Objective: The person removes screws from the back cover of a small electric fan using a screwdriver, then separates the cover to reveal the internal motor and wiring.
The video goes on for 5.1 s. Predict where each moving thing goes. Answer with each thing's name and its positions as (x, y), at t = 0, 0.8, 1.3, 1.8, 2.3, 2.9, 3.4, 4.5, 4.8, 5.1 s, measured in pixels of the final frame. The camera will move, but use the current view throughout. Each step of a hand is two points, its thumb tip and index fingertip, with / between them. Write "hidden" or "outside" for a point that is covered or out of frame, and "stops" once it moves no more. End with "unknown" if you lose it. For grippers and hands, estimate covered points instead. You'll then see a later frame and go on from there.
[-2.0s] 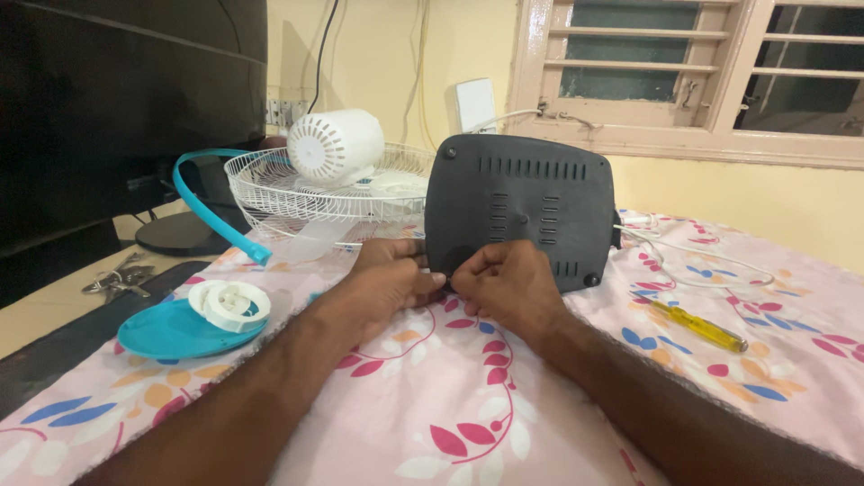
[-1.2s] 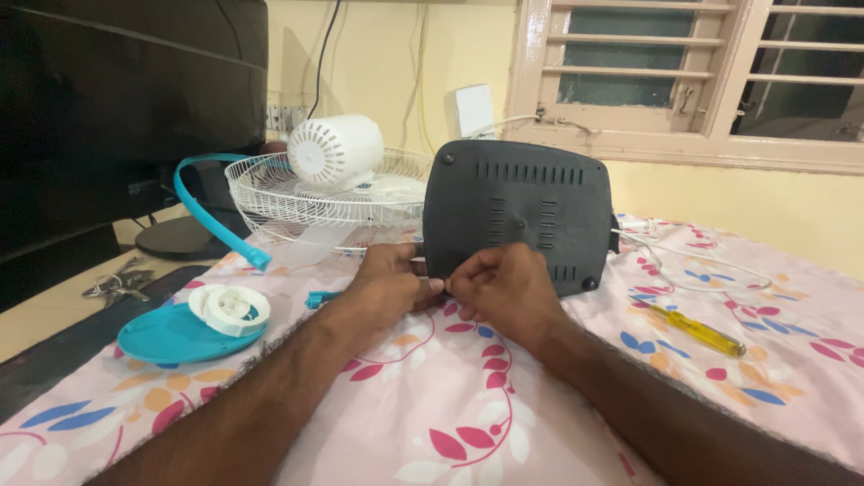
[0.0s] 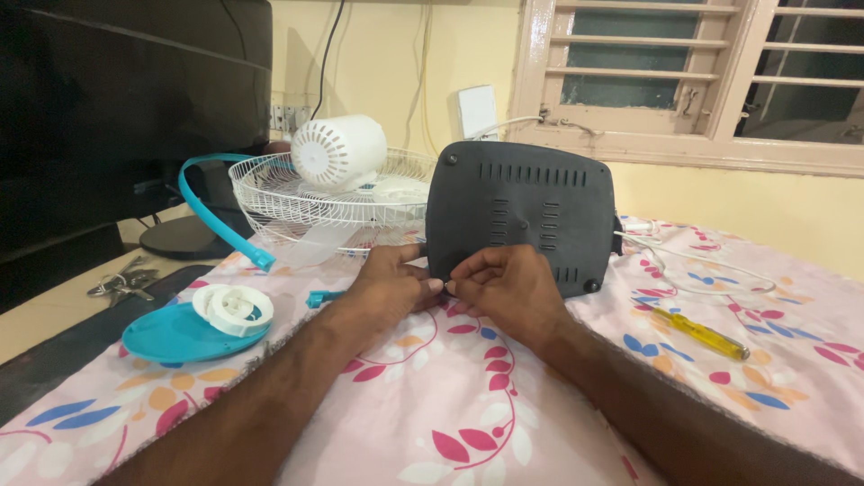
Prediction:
yellow screwdriver: (698, 332) (698, 332) (698, 332) (698, 332) (698, 332) (697, 331) (486, 293) (492, 306) (493, 305) (485, 287)
right hand: (456, 286)/(459, 281) (451, 283)/(452, 278) (453, 283)/(453, 280) (454, 280)/(458, 278) (454, 284)/(462, 301) (708, 348)/(732, 350) (500, 309)/(512, 317) (499, 316)/(518, 324) (502, 319)/(508, 291) (494, 291)/(485, 275)

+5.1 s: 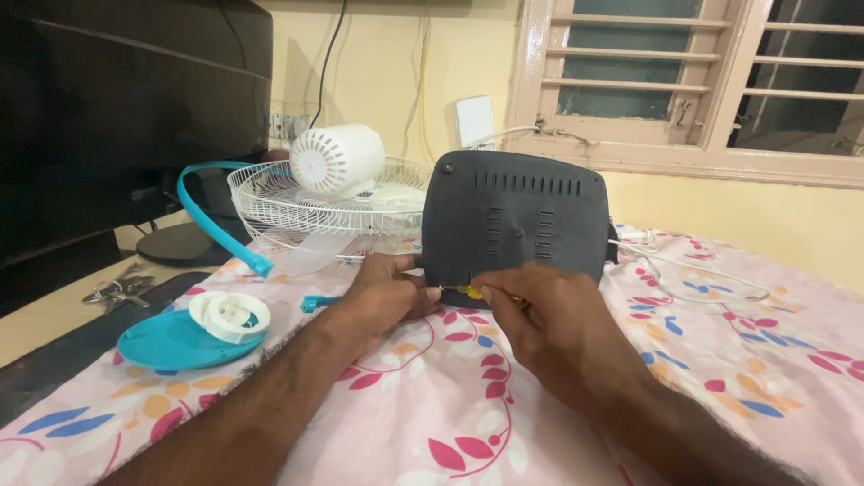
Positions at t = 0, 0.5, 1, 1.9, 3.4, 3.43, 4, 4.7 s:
yellow screwdriver: (479, 293) (483, 304) (477, 294) (477, 306) (459, 300) (460, 300) (467, 305) (474, 303)
right hand: (489, 298)/(481, 282) (474, 317)/(463, 284) (483, 282)/(493, 289) (476, 321)/(494, 289) (457, 305)/(487, 299) (456, 304)/(489, 301) (477, 314)/(496, 306) (479, 314)/(498, 294)

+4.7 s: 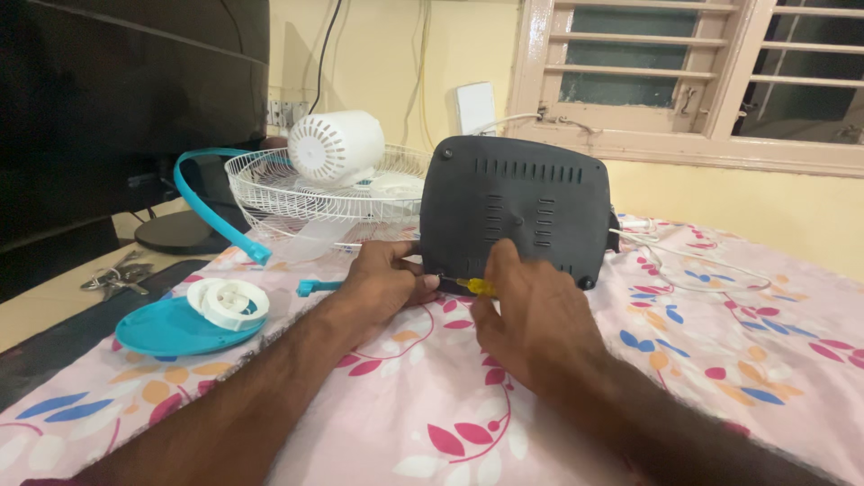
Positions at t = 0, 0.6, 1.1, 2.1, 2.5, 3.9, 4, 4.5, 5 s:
yellow screwdriver: (479, 286) (471, 289) (479, 293) (474, 291) (472, 287) (455, 284) (454, 284) (473, 291) (456, 285)
right hand: (482, 300)/(502, 280) (477, 274)/(507, 315) (478, 305)/(498, 289) (478, 309)/(502, 287) (480, 300)/(494, 300) (455, 287)/(487, 310) (458, 284)/(490, 321) (478, 302)/(501, 302) (460, 300)/(478, 303)

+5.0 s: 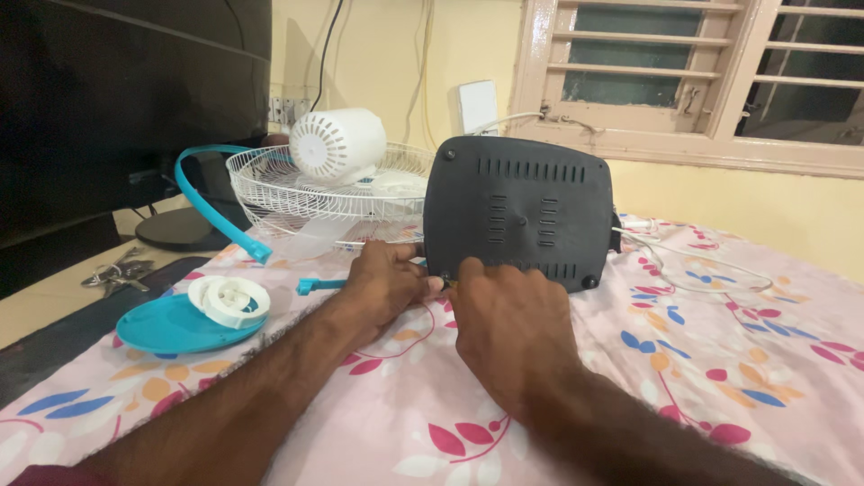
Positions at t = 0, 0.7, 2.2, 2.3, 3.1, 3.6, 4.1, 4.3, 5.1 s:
yellow screwdriver: (455, 285) (458, 284) hidden hidden hidden (459, 286) (467, 284) (471, 283) (616, 249)
small silver screw: (445, 277) (444, 276) (445, 276) (446, 277) (444, 274) (445, 273) (445, 272) (416, 221) (416, 221)
left hand: (437, 285)/(437, 256) (438, 284)/(441, 258) (436, 286)/(444, 255) (437, 288)/(443, 257) (439, 287)/(442, 251) (438, 283)/(441, 251) (435, 272)/(442, 251) (437, 271)/(441, 247) (420, 231)/(400, 239)
right hand: (459, 300)/(478, 303) (471, 276)/(478, 308) (456, 292)/(483, 292) (456, 289)/(484, 295) (465, 277)/(467, 292) (457, 295)/(471, 286) (468, 289)/(481, 281) (468, 280)/(474, 284) (566, 254)/(594, 264)

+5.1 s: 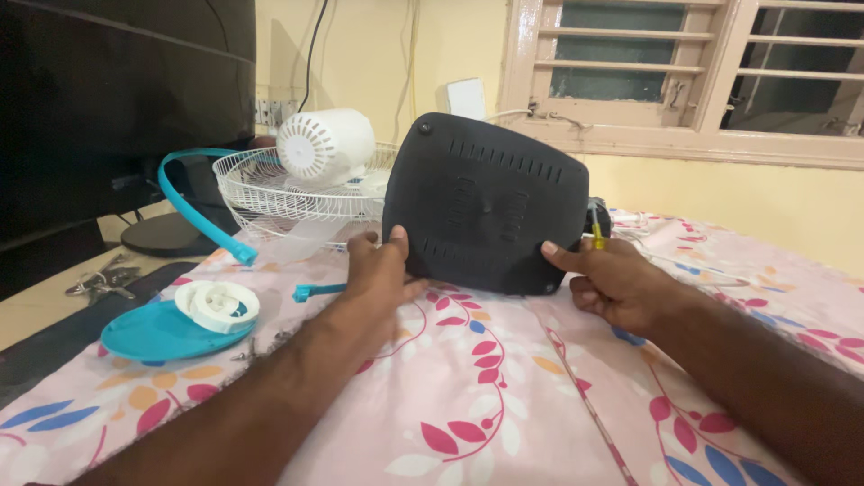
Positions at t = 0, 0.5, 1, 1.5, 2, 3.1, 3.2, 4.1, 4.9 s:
fan with black base: (486, 204) (491, 178) stops
yellow screwdriver: (598, 240) (603, 229) (593, 269) (573, 285) (570, 289) (588, 296) (585, 290) (559, 285) hidden
left hand: (401, 228)/(382, 236) (485, 211)/(468, 233) (515, 250)/(482, 252) (517, 248)/(498, 242) (516, 248)/(479, 256) (518, 250)/(489, 251) stops
right hand: (549, 246)/(577, 256) (549, 226)/(547, 240) (592, 280)/(579, 290) (578, 291)/(596, 303) (576, 293)/(595, 306) (574, 303)/(586, 287) (568, 295)/(589, 294) (563, 285)/(585, 299) (567, 289)/(584, 305)

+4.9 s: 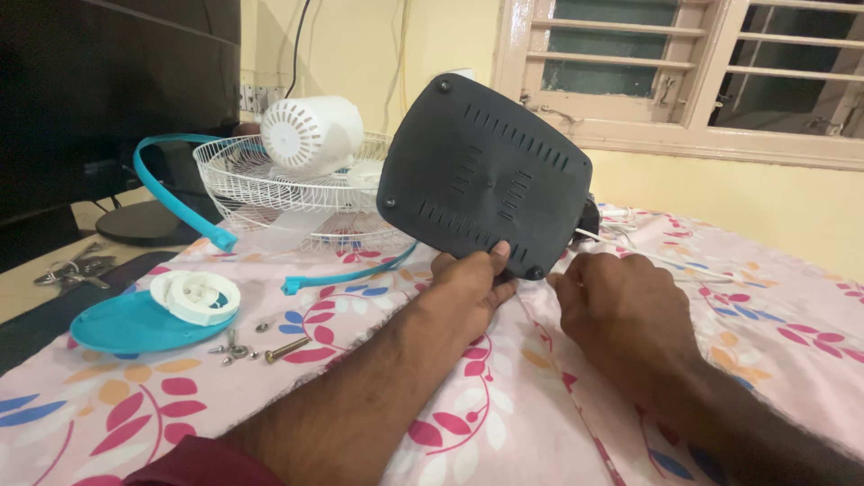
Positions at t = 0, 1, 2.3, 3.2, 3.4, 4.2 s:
yellow screwdriver: hidden (580, 287) (557, 277) (560, 280) (561, 281) hidden
right hand: (559, 282)/(575, 298) (552, 277)/(587, 283) (569, 281)/(576, 288) (559, 279)/(574, 292) (563, 267)/(581, 298) (556, 274)/(576, 286)

